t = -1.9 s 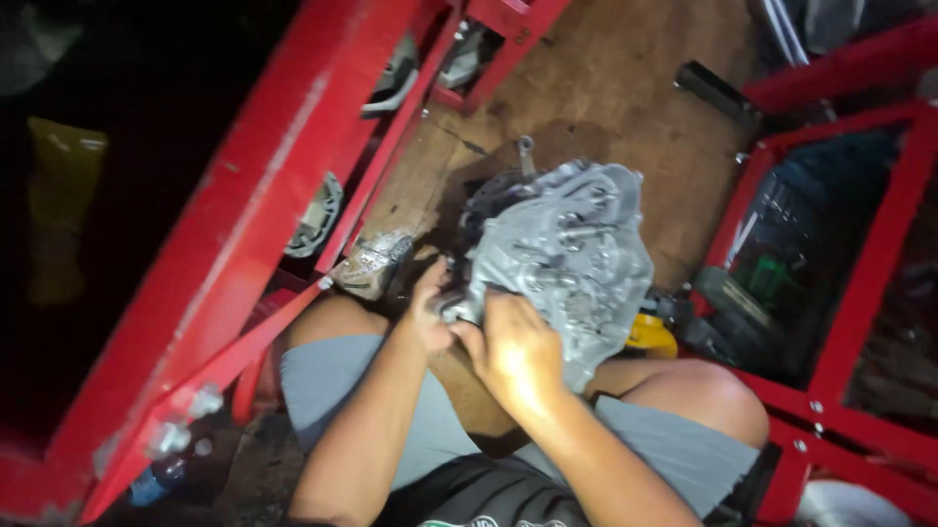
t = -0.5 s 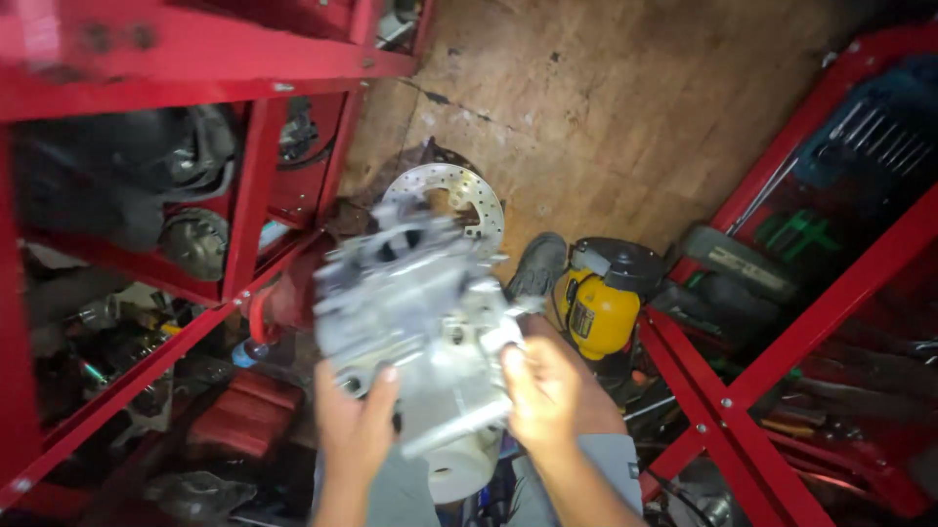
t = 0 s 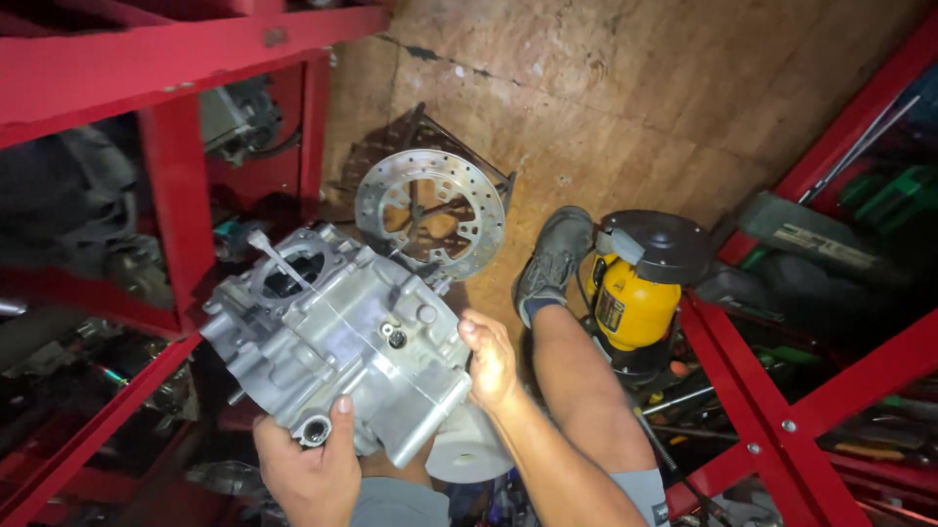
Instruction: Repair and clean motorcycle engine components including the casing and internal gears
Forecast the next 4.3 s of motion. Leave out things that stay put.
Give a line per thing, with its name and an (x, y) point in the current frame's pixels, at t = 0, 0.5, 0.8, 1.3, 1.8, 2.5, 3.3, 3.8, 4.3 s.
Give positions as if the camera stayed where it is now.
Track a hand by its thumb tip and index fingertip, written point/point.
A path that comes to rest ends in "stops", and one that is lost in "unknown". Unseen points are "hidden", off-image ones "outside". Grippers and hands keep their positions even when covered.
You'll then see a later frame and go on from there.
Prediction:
silver engine crankcase: (340, 340) (343, 325) (337, 323) (332, 330) (325, 330) (336, 294) (331, 284) (348, 278) (363, 272)
left hand: (344, 408)/(302, 414) (383, 393)/(336, 387) (386, 391)/(341, 389) (399, 391)/(357, 384) (389, 395)/(355, 394) (410, 366)/(383, 347) (402, 385)/(387, 353) (419, 376)/(407, 347) (439, 370)/(431, 348)
right hand: (469, 330)/(462, 344) (470, 299)/(454, 301) (465, 287)/(456, 294) (455, 293)/(431, 290) (456, 289)/(433, 284) (461, 300)/(443, 296) (468, 301)/(453, 298) stops

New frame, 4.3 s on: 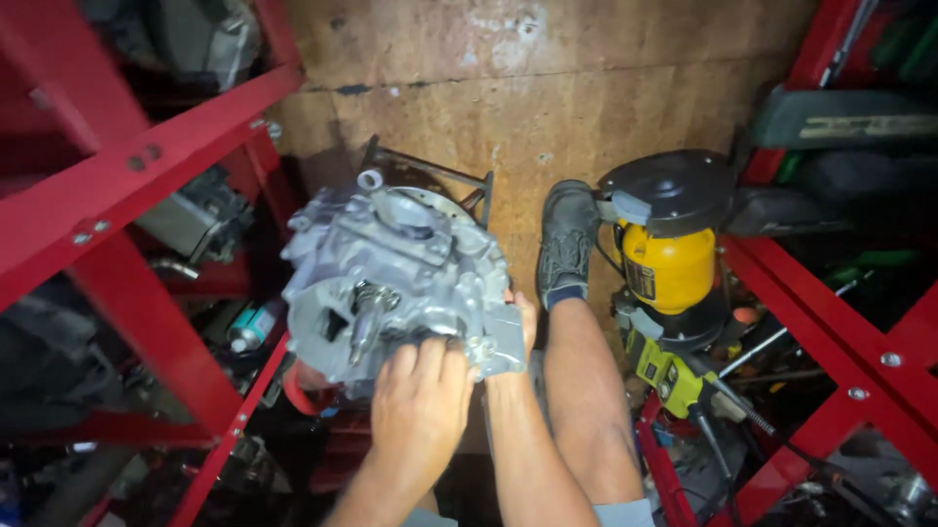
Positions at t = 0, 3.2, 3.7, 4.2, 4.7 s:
silver engine crankcase: (399, 287) outside stops
left hand: (472, 370)/(458, 349) outside outside outside outside
right hand: (520, 296)/(506, 297) outside outside outside outside

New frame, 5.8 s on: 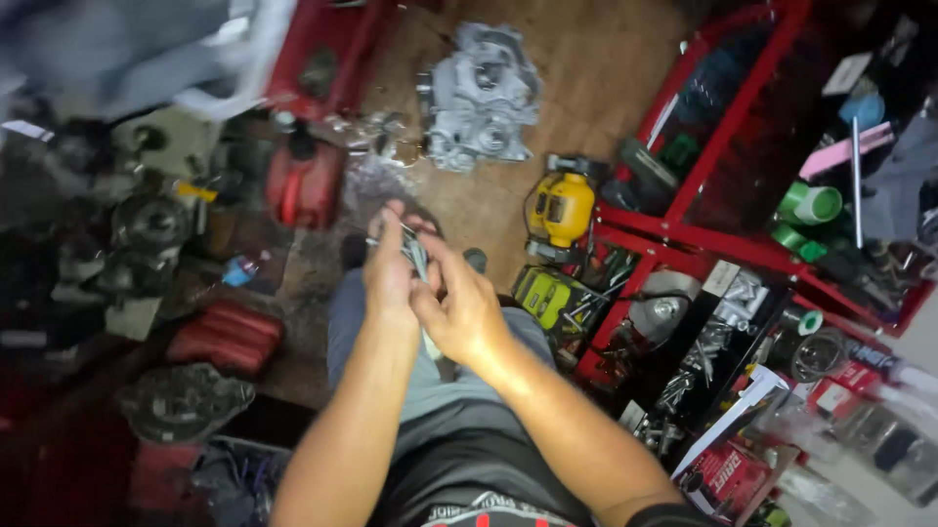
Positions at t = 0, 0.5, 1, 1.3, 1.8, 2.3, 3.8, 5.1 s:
bunch of long silver bolts: (415, 256) (433, 163) (441, 158) (453, 177) (462, 173) (450, 176) (457, 173) (424, 154)
long silver bolt: hidden (549, 208) (533, 186) (526, 180) hidden hidden hidden hidden
long silver bolt: hidden hidden hidden hidden hidden hidden (465, 191) (489, 194)
left hand: (386, 220)/(397, 212) (431, 138)/(438, 138) (436, 143)/(447, 139) (446, 156)/(461, 153) (450, 157)/(466, 150) (438, 153)/(448, 151) (446, 155)/(453, 151) (415, 141)/(424, 137)
right hand: (416, 291)/(425, 239) (558, 206)/(569, 196) (542, 187)/(552, 187) (523, 183)/(530, 181) (464, 204)/(476, 201) (472, 211)/(489, 182) (472, 206)/(475, 193) (484, 192)/(490, 191)

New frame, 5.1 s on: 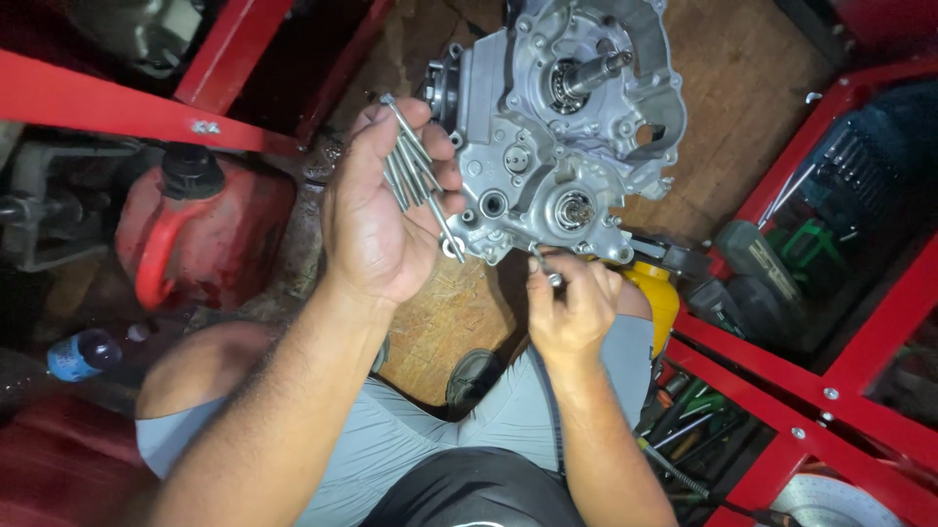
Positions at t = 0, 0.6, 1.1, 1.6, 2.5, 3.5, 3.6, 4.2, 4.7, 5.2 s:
bunch of long silver bolts: (409, 164) (406, 172) (369, 137) (387, 138) (415, 165) (456, 179) (430, 155) (414, 163) (418, 164) (433, 167)
long silver bolt: hidden (440, 227) (538, 166) (491, 162) hidden hidden hidden hidden hidden hidden
long silver bolt: hidden hidden hidden hidden (518, 184) (520, 228) (505, 262) (474, 276) (498, 278) (477, 284)
left hand: (386, 120)/(416, 114) (384, 136)/(410, 129) (361, 113)/(372, 73) (384, 106)/(408, 71) (369, 89)/(474, 111) (443, 148)/(480, 103) (446, 150)/(454, 85) (371, 110)/(430, 83) (352, 95)/(439, 91) (368, 95)/(456, 92)
right hand: (535, 261)/(551, 263) (452, 262)/(463, 235) (518, 198)/(538, 124) (477, 163)/(489, 160) (536, 207)/(553, 190) (532, 228)/(540, 207) (515, 261)/(519, 253) (482, 292)/(481, 287) (522, 304)/(553, 289) (480, 298)/(481, 300)

